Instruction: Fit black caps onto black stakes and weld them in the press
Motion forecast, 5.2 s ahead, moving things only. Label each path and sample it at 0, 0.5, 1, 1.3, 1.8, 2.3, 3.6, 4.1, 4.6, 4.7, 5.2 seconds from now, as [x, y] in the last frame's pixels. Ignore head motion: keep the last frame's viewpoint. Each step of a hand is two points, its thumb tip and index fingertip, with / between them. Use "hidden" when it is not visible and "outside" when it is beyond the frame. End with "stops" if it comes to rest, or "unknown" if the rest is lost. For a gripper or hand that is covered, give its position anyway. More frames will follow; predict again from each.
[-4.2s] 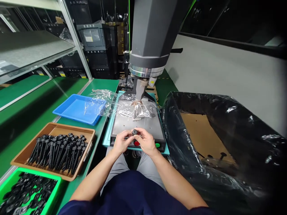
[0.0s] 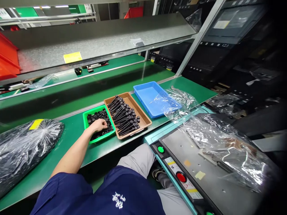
clear plastic film: [206, 130] [206, 130] [206, 130] [206, 130] [206, 130] [206, 130] [216, 130] [215, 128] [215, 131] [216, 131] [212, 131]
black ribbed stake: hidden hidden hidden [206, 189] [196, 183] [191, 170] [247, 153] [240, 147] [239, 149] stops
black cap: hidden hidden [143, 124] [199, 163] [197, 169] [195, 160] [252, 148] [247, 143] stops
left hand: [105, 127]/[106, 127] [101, 124]/[102, 122] [144, 127]/[143, 120] [202, 171]/[201, 161] [198, 172]/[199, 167] [197, 166]/[199, 161] [220, 143]/[216, 142] [219, 139]/[216, 139] [218, 138]/[214, 138] [218, 138]/[214, 138] [215, 138]/[210, 138]

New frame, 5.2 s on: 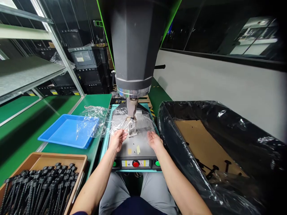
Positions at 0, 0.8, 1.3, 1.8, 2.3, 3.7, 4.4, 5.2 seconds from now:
black ribbed stake: [133, 124] [133, 124] [133, 124] [133, 124] [133, 124] [133, 124] [134, 123] [133, 155]
black cap: [133, 119] [133, 119] [133, 119] [133, 119] [133, 119] [133, 119] [133, 120] [135, 150]
left hand: [123, 129]/[123, 130] [121, 129]/[120, 130] [121, 130]/[121, 130] [109, 156]/[104, 151] [112, 162]/[108, 154] [120, 130]/[121, 131] [121, 127]/[121, 127] [126, 146]/[124, 143]
right hand: [152, 130]/[151, 130] [148, 126]/[151, 125] [150, 124]/[153, 124] [160, 155]/[164, 148] [159, 162]/[163, 151] [125, 141]/[122, 136] [132, 121]/[131, 117] [133, 155]/[132, 148]

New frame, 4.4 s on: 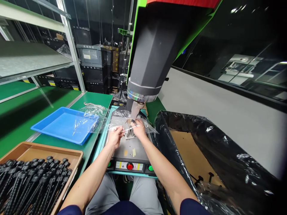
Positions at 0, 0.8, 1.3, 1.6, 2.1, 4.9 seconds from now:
black ribbed stake: [134, 125] [132, 155] [131, 157] [131, 156] [128, 157] hidden
black cap: [134, 122] [134, 151] [131, 153] [132, 151] [128, 152] hidden
left hand: [123, 127]/[121, 127] [125, 146]/[123, 143] [131, 159]/[130, 157] [131, 161]/[132, 160] [130, 165]/[131, 165] [100, 169]/[103, 170]
right hand: [132, 123]/[132, 120] [132, 155]/[132, 148] [129, 159]/[129, 148] [131, 157]/[127, 157] [125, 159]/[126, 157] [155, 166]/[151, 160]

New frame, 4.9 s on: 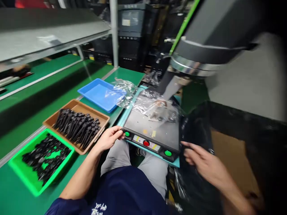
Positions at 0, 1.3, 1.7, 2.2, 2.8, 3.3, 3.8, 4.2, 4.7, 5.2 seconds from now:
black ribbed stake: [185, 151] [163, 144] [164, 148] [162, 149] [163, 148] [162, 149] [152, 144] [152, 135] [159, 114] [161, 105]
black cap: [123, 130] [149, 138] [149, 142] [147, 145] [149, 141] [148, 142] [148, 131] [152, 129] [164, 107] [164, 99]
left hand: [123, 132]/[124, 134] [147, 142]/[148, 134] [145, 145]/[148, 138] [146, 148]/[149, 141] [147, 144]/[149, 138] [146, 146]/[146, 139] [145, 135]/[146, 131] [149, 134]/[151, 129] [145, 108]/[144, 109] [147, 105]/[145, 106]
right hand: [178, 150]/[174, 144] [167, 145]/[165, 144] [166, 151]/[165, 148] [167, 150]/[166, 147] [168, 149]/[168, 147] [165, 153]/[166, 151] [158, 153]/[155, 147] [152, 129]/[147, 126] [159, 109]/[161, 106] [162, 102]/[162, 99]

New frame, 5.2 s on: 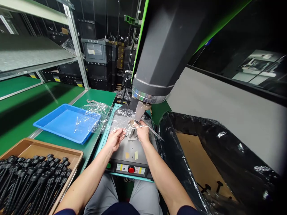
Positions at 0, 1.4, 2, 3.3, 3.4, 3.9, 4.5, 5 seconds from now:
black ribbed stake: [135, 127] [136, 130] [136, 130] [136, 130] [136, 130] [136, 130] [137, 129] [137, 145]
black cap: [136, 122] [138, 126] [138, 126] [138, 126] [138, 126] [138, 126] [137, 125] [139, 143]
left hand: [123, 129]/[122, 129] [125, 130]/[123, 130] [120, 139]/[117, 137] [118, 132]/[117, 133] [120, 132]/[119, 132] [126, 129]/[127, 130] [128, 126]/[125, 126] [127, 130]/[125, 130]
right hand: [135, 122]/[135, 120] [147, 131]/[145, 130] [154, 159]/[156, 153] [148, 132]/[143, 133] [149, 131]/[145, 131] [142, 132]/[144, 129] [137, 126]/[137, 122] [136, 143]/[136, 137]

